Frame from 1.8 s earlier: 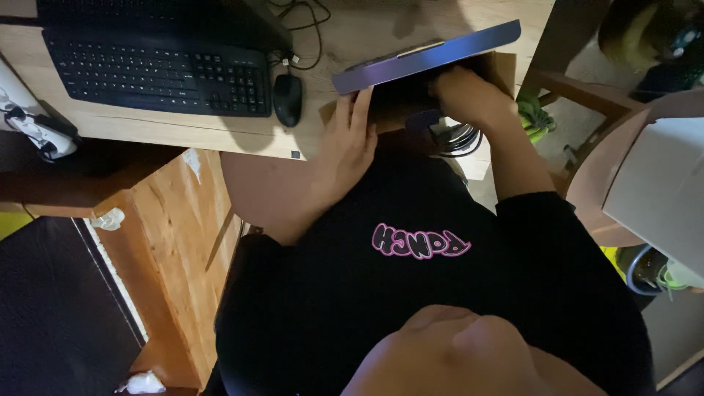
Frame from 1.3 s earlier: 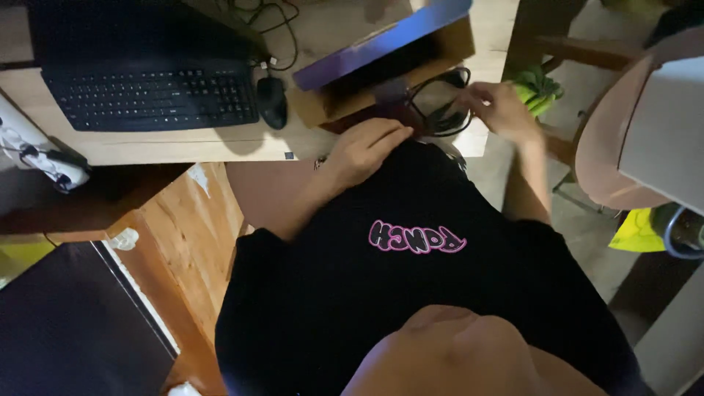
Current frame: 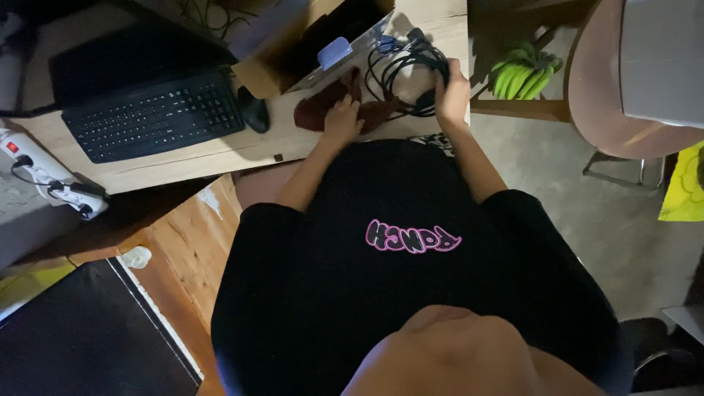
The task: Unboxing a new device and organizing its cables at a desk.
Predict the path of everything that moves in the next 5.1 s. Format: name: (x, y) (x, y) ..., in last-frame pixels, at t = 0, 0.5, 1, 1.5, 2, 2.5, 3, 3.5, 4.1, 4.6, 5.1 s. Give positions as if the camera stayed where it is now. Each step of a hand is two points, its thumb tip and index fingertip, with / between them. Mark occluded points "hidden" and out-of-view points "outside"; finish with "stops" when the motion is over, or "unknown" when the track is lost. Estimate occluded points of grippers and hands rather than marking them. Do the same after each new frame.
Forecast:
blue Gotama cardboard box: (317, 46) (317, 46) (317, 46) (317, 46) (317, 46) (317, 46) (317, 46) (317, 46) (317, 46) (311, 72) (321, 67)
thick black coiled cable: (409, 77) (405, 84) (326, 96) (333, 92) (343, 103) (335, 70) (313, 63) (345, 89) (341, 75) (359, 93) (319, 108)
maroon cloth: (328, 108) (298, 134) (298, 134) (365, 110) (322, 143) (392, 50) (346, 94) (252, 155) stops
left hand: (362, 121)/(356, 105) (400, 110)/(381, 59) (305, 110)/(298, 95) (314, 104)/(313, 99) (344, 113)/(339, 102) (308, 91)/(305, 72) (281, 86)/(275, 69) (313, 109)/(308, 88) (316, 97)/(302, 72) (321, 115)/(292, 104) (323, 121)/(294, 90)
right hand: (437, 70)/(445, 60) (430, 86)/(428, 72) (373, 81)/(370, 76) (421, 76)/(414, 74) (378, 94)/(379, 80) (459, 38)/(449, 0) (372, 61)/(376, 58) (382, 103)/(365, 51) (366, 113)/(332, 57) (393, 107)/(378, 71) (329, 122)/(321, 93)

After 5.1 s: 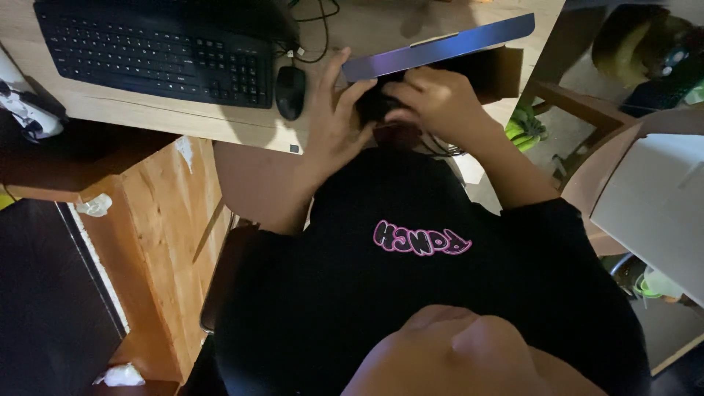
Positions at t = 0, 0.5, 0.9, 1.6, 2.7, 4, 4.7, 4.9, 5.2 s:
blue Gotama cardboard box: (435, 68) (423, 71) (420, 67) (432, 66) (437, 73) (430, 25) stops
thick black coiled cable: (380, 105) (407, 94) (431, 97) (378, 100) hidden hidden hidden hidden hidden
thin black cable with blue plugs: (442, 147) (442, 147) (442, 147) (442, 147) (442, 147) (485, 91) (422, 102) (418, 104) (407, 119)
maroon cloth: (398, 136) (398, 136) (398, 136) (398, 136) (398, 136) (398, 136) (420, 113) (422, 105) (446, 130)
left hand: (374, 118)/(372, 79) (374, 118)/(371, 77) (374, 116)/(367, 74) (373, 121)/(366, 75) (375, 118)/(376, 90) (464, 100)/(473, 65) (385, 104)/(379, 108) (382, 104)/(377, 107) (394, 110)/(394, 107)
right hand: (387, 121)/(390, 91) (419, 105)/(423, 79) (448, 110)/(451, 83) (382, 118)/(376, 94) (433, 91)/(420, 82) (485, 107)/(489, 98) (409, 112)/(410, 88) (412, 106)/(409, 89) (419, 111)/(433, 90)

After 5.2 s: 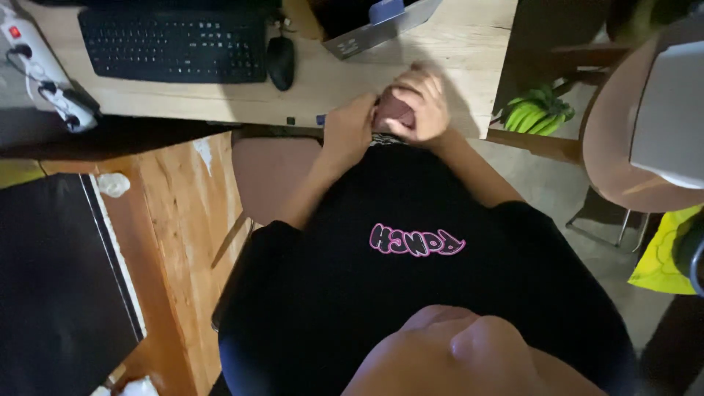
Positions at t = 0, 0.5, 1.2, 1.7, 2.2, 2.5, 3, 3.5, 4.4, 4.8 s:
blue Gotama cardboard box: (365, 22) (365, 22) (365, 22) (365, 22) (415, 36) (416, 55) (418, 56) (410, 45) (410, 63) (394, 59)
thin black cable with blue plugs: (372, 110) (394, 89) (389, 56) (410, 68) (411, 70) (402, 83) (383, 83) (381, 74) hidden hidden
maroon cloth: (394, 110) (432, 85) (392, 104) stops
left hand: (370, 107)/(370, 105) (360, 103)/(368, 105) (344, 75)/(359, 74) (349, 66)/(374, 54) (383, 84)/(367, 48) (375, 100)/(364, 74) (363, 112)/(371, 95) (370, 103)/(364, 79) (366, 111)/(359, 88) (337, 104)/(304, 80)
right hand: (398, 109)/(408, 87) (423, 98)/(447, 67) (440, 68)/(448, 46) (461, 79)/(452, 58) (456, 76)/(446, 53) (436, 93)/(436, 67) (389, 94)/(393, 77) (388, 73)/(377, 60) (427, 70)/(418, 60) (478, 51)/(462, 24)

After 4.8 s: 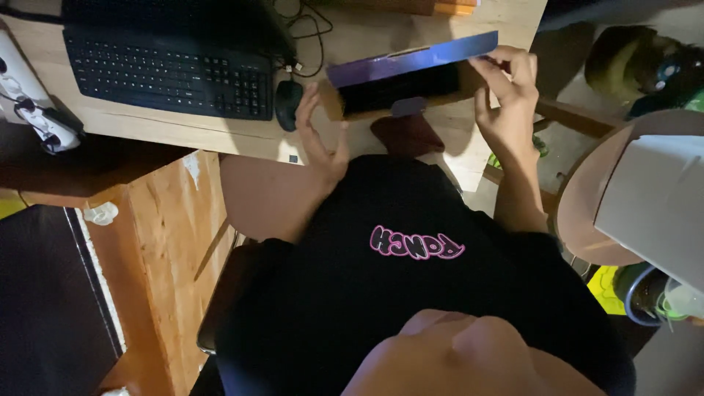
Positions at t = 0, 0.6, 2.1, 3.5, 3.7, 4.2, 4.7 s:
blue Gotama cardboard box: (405, 84) (409, 73) (406, 69) (408, 71) stops
left hand: (344, 121)/(315, 97) (361, 119)/(366, 94) (367, 102)/(370, 93) (371, 108)/(374, 90) (380, 112)/(379, 78) (384, 109)/(384, 86) (386, 115)/(386, 88)
right hand: (484, 83)/(473, 58) (448, 84)/(454, 44) (416, 115)/(422, 104) (448, 93)/(456, 82) (421, 103)/(429, 91) (417, 107)/(416, 106) (414, 106)/(417, 106)

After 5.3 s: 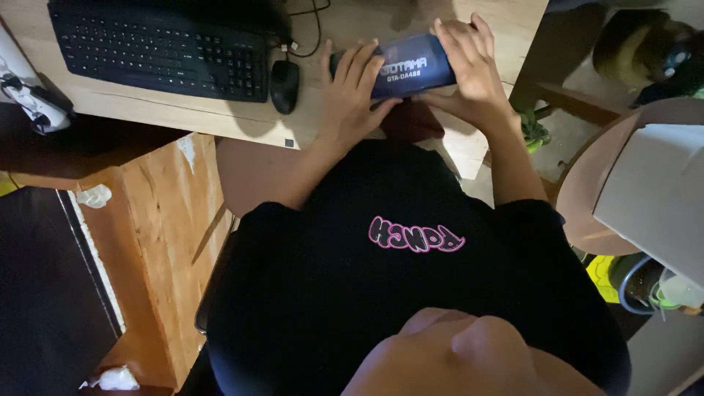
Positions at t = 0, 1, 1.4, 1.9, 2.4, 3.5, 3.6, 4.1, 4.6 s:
blue Gotama cardboard box: (405, 68) (395, 74) (375, 69) (385, 95) (414, 59) outside outside outside outside
maroon cloth: (411, 123) (411, 123) (375, 126) (437, 138) (428, 109) outside stops
left hand: (396, 101)/(380, 60) (361, 119)/(312, 62) (337, 104)/(300, 62) (338, 132)/(316, 94) (344, 106)/(324, 51) outside outside outside outside
right hand: (417, 100)/(435, 25) (417, 104)/(484, 29) (384, 137)/(385, 111) (435, 137)/(452, 119) (447, 87)/(462, 69) outside outside outside outside

